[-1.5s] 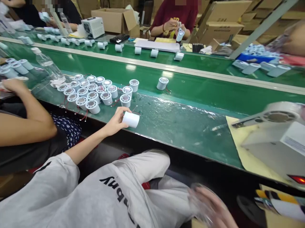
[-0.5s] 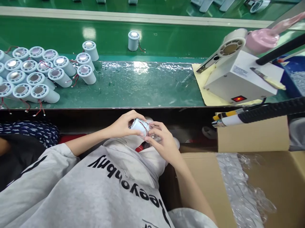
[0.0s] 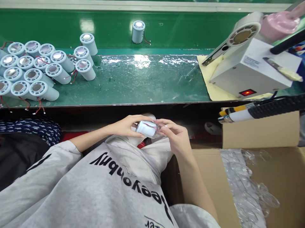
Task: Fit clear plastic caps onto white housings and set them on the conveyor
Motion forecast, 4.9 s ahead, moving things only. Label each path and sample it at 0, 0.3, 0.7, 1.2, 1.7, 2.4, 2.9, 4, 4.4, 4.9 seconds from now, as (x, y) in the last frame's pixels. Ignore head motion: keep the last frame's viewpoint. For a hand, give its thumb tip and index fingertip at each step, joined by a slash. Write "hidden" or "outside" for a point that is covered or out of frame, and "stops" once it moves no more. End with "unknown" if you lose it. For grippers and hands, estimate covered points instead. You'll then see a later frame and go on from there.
white cylindrical housing with wires: (147, 129) (147, 131) (148, 133) (149, 134) (150, 136) (149, 132) (150, 135) (148, 137) (147, 138) (146, 140)
clear plastic cap: (158, 131) (158, 133) (159, 136) (159, 137) (160, 139) (157, 135) (159, 139) (164, 146) (162, 146) (161, 146)
left hand: (145, 138)/(154, 121) (145, 142)/(155, 120) (142, 145)/(156, 124) (143, 146)/(158, 126) (142, 147)/(158, 128) (144, 141)/(154, 121) (141, 148)/(157, 124) (140, 147)/(149, 146) (140, 150)/(153, 140) (137, 155)/(151, 134)
right hand: (157, 130)/(157, 133) (151, 142)/(152, 129) (151, 144)/(154, 128) (157, 138)/(156, 128) (162, 129)/(151, 134) (154, 140)/(152, 135) (153, 144)/(155, 138) (159, 148)/(162, 147) (155, 150)/(165, 143) (152, 153)/(162, 143)

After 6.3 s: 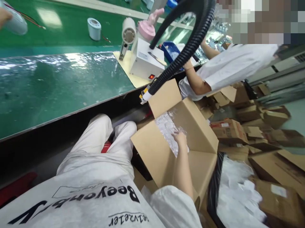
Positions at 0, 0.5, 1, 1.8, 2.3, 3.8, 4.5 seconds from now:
white cylindrical housing with wires: (75, 77) (63, 34) stops
white cylindrical housing with wires: outside outside (14, 121) (83, 143) (82, 145) (87, 149) (86, 147)
clear plastic cap: hidden hidden (127, 132) (100, 138) (100, 139) (103, 144) (98, 144)

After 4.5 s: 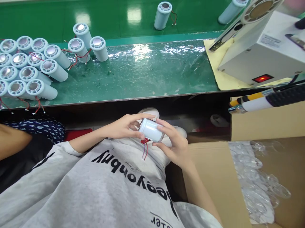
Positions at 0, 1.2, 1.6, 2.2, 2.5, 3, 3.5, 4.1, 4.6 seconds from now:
white cylindrical housing with wires: (151, 130) (128, 1) (131, 11) stops
white cylindrical housing with wires: (99, 49) (99, 49) (98, 51) (137, 86) (146, 124) (153, 124) (156, 124) (157, 128) (156, 129)
clear plastic cap: hidden hidden hidden (219, 144) (168, 119) (165, 128) (168, 127) (169, 131) (168, 133)
left hand: (147, 140)/(158, 118) (135, 3)/outside (108, 50)/(94, 52) (137, 79)/(142, 86) (157, 116)/(154, 120) (153, 135)/(162, 119) (152, 136)/(165, 113) (151, 140)/(167, 118) (151, 141)/(166, 120)

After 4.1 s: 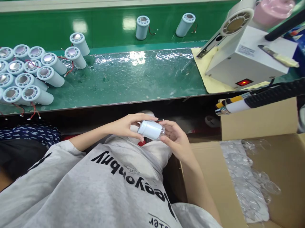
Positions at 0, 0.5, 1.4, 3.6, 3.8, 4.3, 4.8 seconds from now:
white cylindrical housing with wires: (150, 130) (150, 131) (150, 129) (116, 23) stops
white cylindrical housing with wires: (75, 57) (75, 57) (75, 57) (101, 57) (130, 102) (144, 124) (149, 125)
clear plastic cap: hidden hidden hidden (218, 140) (167, 128) (156, 128) (161, 129)
left hand: (145, 142)/(159, 121) (145, 143)/(159, 123) (146, 139)/(156, 118) (100, 62)/(99, 48) (131, 86)/(136, 96) (149, 134)/(151, 119) (147, 134)/(156, 117)
right hand: (157, 136)/(158, 124) (162, 127)/(157, 127) (154, 143)/(160, 120) (233, 128)/(213, 126) (167, 133)/(165, 118) (148, 131)/(151, 132) (153, 134)/(154, 127)

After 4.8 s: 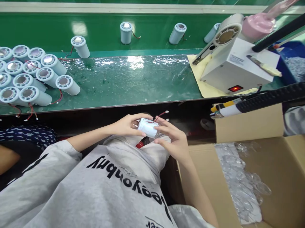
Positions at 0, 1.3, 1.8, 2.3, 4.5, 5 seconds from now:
white cylindrical housing with wires: (148, 127) (150, 135) (154, 140) (173, 154) hidden hidden
clear plastic cap: (159, 131) (165, 141) (249, 190) hidden hidden hidden
left hand: (146, 137)/(154, 119) (144, 148)/(156, 126) (147, 152)/(160, 133) (164, 164)/(175, 145) (85, 168)/(85, 168) (79, 86)/(65, 88)
right hand: (152, 137)/(153, 129) (159, 147)/(162, 131) (246, 194)/(265, 193) outside unknown

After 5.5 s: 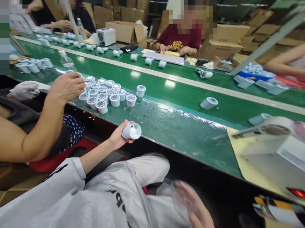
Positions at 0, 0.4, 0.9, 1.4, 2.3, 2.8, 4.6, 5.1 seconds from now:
white cylindrical housing with wires: (132, 131) (156, 174) (165, 178) (167, 183) (168, 186) (168, 187) (180, 93) (180, 93)
clear plastic cap: (183, 199) (172, 173) (180, 187) (179, 195) (179, 197) (180, 199) hidden hidden
left hand: (129, 121)/(134, 125) (165, 178)/(164, 178) (161, 191)/(176, 175) (161, 197)/(181, 179) (159, 197)/(181, 181) (160, 195)/(180, 180) (171, 92)/(168, 84) (122, 116)/(124, 104)
right hand: (182, 202)/(176, 181) (165, 177)/(162, 171) (181, 182)/(176, 193) (168, 199)/(175, 184) (186, 187)/(173, 186) (188, 184)/(161, 182) unknown

